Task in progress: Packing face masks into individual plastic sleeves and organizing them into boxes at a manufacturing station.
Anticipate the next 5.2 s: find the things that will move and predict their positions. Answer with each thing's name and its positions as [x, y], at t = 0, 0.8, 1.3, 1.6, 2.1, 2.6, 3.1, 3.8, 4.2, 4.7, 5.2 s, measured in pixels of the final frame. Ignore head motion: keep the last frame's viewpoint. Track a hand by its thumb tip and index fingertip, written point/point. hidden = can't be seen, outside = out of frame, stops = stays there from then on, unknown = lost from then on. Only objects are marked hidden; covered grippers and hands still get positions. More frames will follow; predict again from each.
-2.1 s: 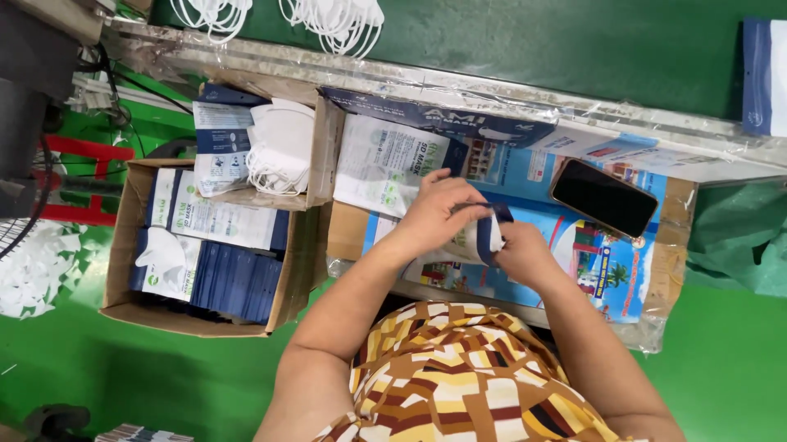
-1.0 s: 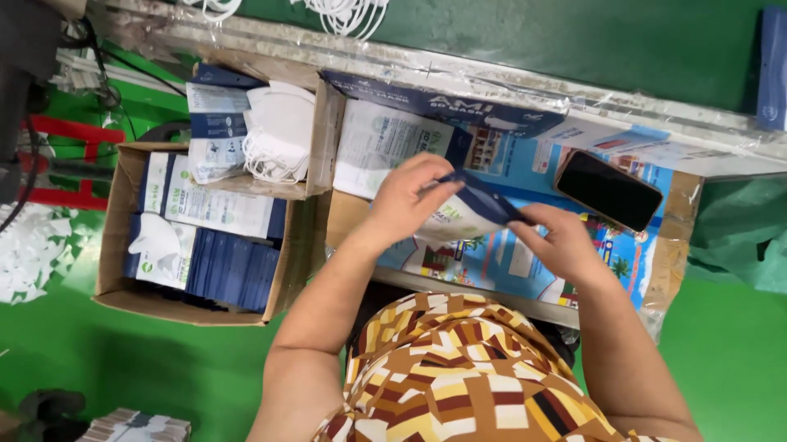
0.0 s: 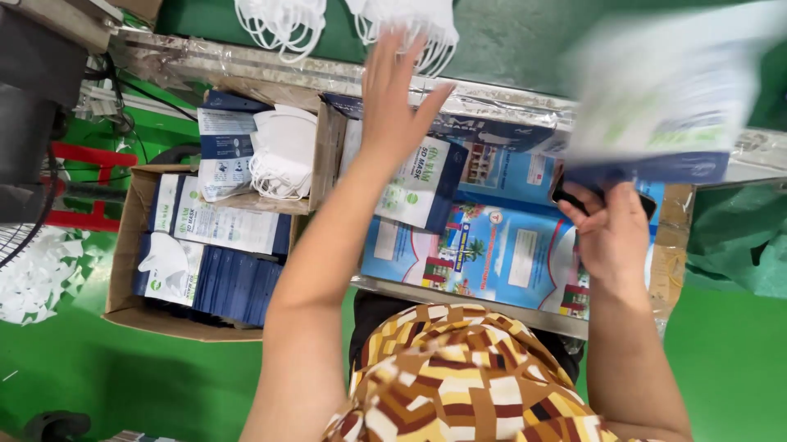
white and navy mask pouch: [664, 98] outside stops
white and navy mask pouch: [416, 182] [416, 182] [416, 182] [416, 182] [400, 167] [429, 181] [441, 183] [470, 252] [470, 244] [465, 240] [773, 45]
stack of white masks: [408, 27] [490, 213] [486, 227] [493, 227] [553, 205] [493, 256] [486, 227] [503, 233] hidden hidden hidden
stack of white masks: [280, 21] [280, 21] [280, 21] [280, 21] [280, 21] [280, 21] [280, 21] [280, 21] [280, 21] [280, 21] outside
left hand: [449, 87]/[423, 34] [461, 235]/[452, 170] [465, 228]/[481, 193] [451, 216]/[465, 187] [440, 189]/[440, 173] [460, 197]/[447, 203] [478, 216]/[466, 208] [482, 216]/[479, 207] [482, 220]/[479, 214] [468, 213]/[467, 208] [363, 2]/outside
right hand: [621, 184]/[603, 170] [504, 230]/[507, 215] [481, 243]/[492, 219] [503, 239]/[494, 219] [546, 216]/[545, 204] [520, 247]/[505, 225] [515, 228]/[499, 222] [492, 251]/[485, 241] [496, 244]/[495, 232] [513, 237]/[513, 228] [556, 215]/[547, 196]

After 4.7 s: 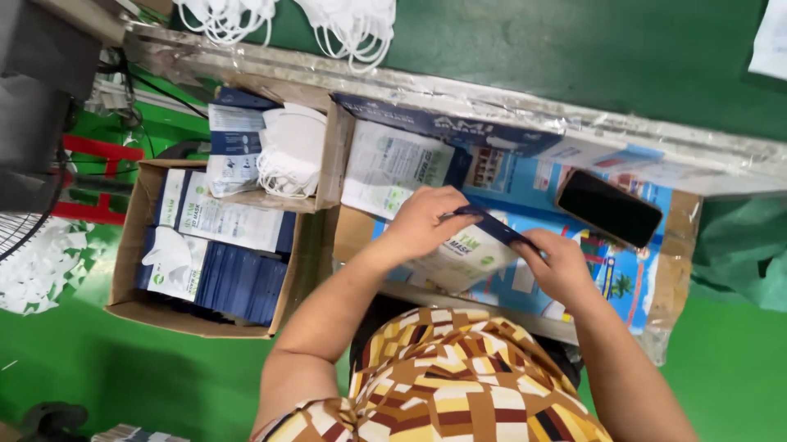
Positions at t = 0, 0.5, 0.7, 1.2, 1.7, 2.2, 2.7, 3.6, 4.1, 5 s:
white and navy mask pouch: [470, 249] [786, 63] [786, 63] [786, 63] [786, 63] [786, 63] [786, 63] [786, 63] [786, 63] hidden
white and navy mask pouch: [400, 169] [400, 169] [400, 169] [400, 169] [400, 169] [407, 173] [412, 170] [480, 236] [494, 248] [665, 101]
stack of white masks: [349, 25] outside [453, 34] [491, 218] [492, 226] [660, 302] [489, 239] hidden hidden hidden
left hand: [474, 222]/[473, 217] [373, 11]/outside [430, 80]/[428, 69] [472, 242]/[443, 163] [476, 247]/[495, 200] [446, 209]/[446, 184] [448, 186]/[438, 185] [473, 209]/[472, 206] [485, 231]/[485, 220] [435, 59]/[413, 2]
right hand: [518, 246]/[518, 238] [562, 225]/[553, 206] [551, 228]/[550, 202] [509, 237]/[522, 216] [474, 247]/[508, 202] [557, 238]/[550, 231] [500, 253]/[504, 240] [483, 259]/[480, 230] [492, 242]/[487, 229] [611, 192]/[602, 183]

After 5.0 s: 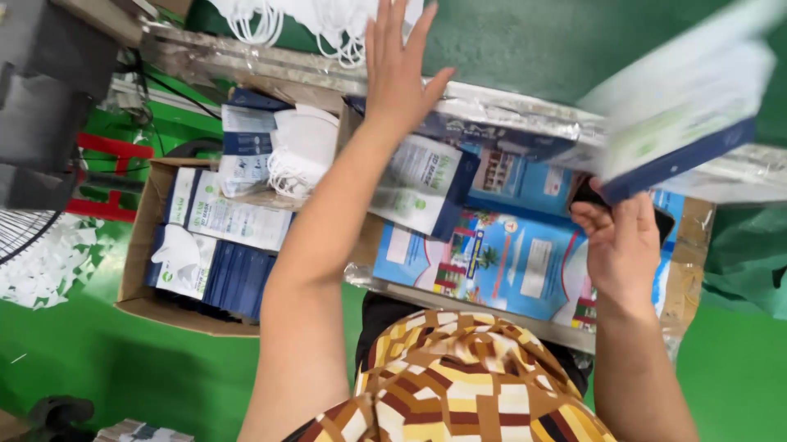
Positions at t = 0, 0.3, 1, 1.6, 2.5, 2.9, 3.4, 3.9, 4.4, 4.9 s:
white and navy mask pouch: [682, 104] [785, 40] [785, 40] [785, 40] hidden hidden hidden hidden hidden hidden
white and navy mask pouch: [421, 187] [421, 187] [421, 187] [421, 187] [419, 168] [429, 176] [469, 214] [482, 234] [478, 241] [714, 77]
stack of white masks: [350, 22] outside [507, 224] [503, 230] [522, 214] [499, 236] [520, 224] hidden hidden hidden
stack of white masks: [252, 17] [252, 17] [252, 17] [252, 17] [252, 17] [252, 17] [252, 17] [252, 17] [252, 17] [381, 21]
left hand: [447, 63]/[427, 6] [362, 13]/outside [487, 253]/[471, 169] [490, 221]/[504, 192] [460, 205]/[453, 196] [471, 198]/[460, 198] [493, 220]/[496, 219] [482, 210]/[477, 203] [483, 234]/[486, 224] [435, 59]/outside
right hand: [620, 199]/[611, 189] [574, 239]/[566, 221] [515, 249]/[532, 216] [487, 279]/[519, 207] [538, 236]/[538, 204] [496, 246]/[502, 223] [506, 244]/[500, 236] [494, 262]/[497, 237] [502, 241]/[500, 232] [590, 218]/[592, 185]

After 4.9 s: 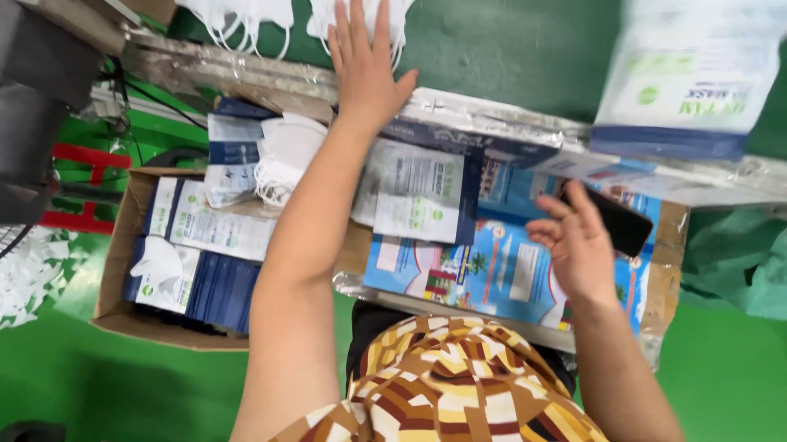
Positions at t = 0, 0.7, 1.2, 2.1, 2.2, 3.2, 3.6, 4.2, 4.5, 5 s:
white and navy mask pouch: [686, 76] [752, 74] [752, 74] [752, 74] [752, 74] [752, 74] [752, 74] hidden hidden hidden
white and navy mask pouch: [424, 194] [424, 194] [424, 194] [428, 188] [431, 188] [478, 217] [459, 260] [467, 248] [470, 255] [668, 93]
stack of white masks: [359, 22] [479, 200] [489, 212] [595, 284] [588, 250] [521, 232] [494, 247] hidden hidden hidden
stack of white masks: [239, 17] [239, 17] [239, 17] [239, 17] [239, 17] [239, 17] [239, 17] [239, 17] [239, 17] [355, 26]
left hand: [414, 61]/outside [446, 227]/[456, 217] [457, 236]/[458, 208] [465, 218]/[461, 189] [460, 219]/[461, 196] [491, 219]/[487, 207] [485, 222]/[486, 215] [475, 209]/[465, 209] [481, 232]/[475, 225] [417, 66]/outside
right hand: [570, 216]/[571, 184] [495, 237]/[517, 190] [493, 233]/[497, 215] [541, 246]/[539, 236] [557, 246]/[555, 227] [499, 249]/[492, 241] [484, 277]/[475, 264] [492, 257]/[492, 238] [493, 248]/[489, 240] [585, 217]/[581, 193]

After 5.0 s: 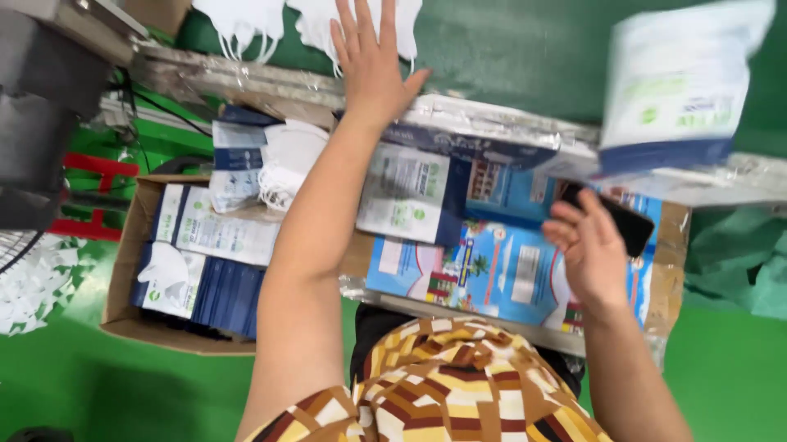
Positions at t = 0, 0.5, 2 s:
white and navy mask pouch: [679, 88] [762, 54] [762, 54]
white and navy mask pouch: [412, 194] [412, 194] [430, 177]
stack of white masks: [357, 25] [486, 157] [507, 239]
left hand: [422, 62]/outside [447, 185]/[454, 175] [460, 193]/[453, 193]
right hand: [593, 215]/[589, 191] [543, 217]/[550, 176] [498, 254]/[501, 222]

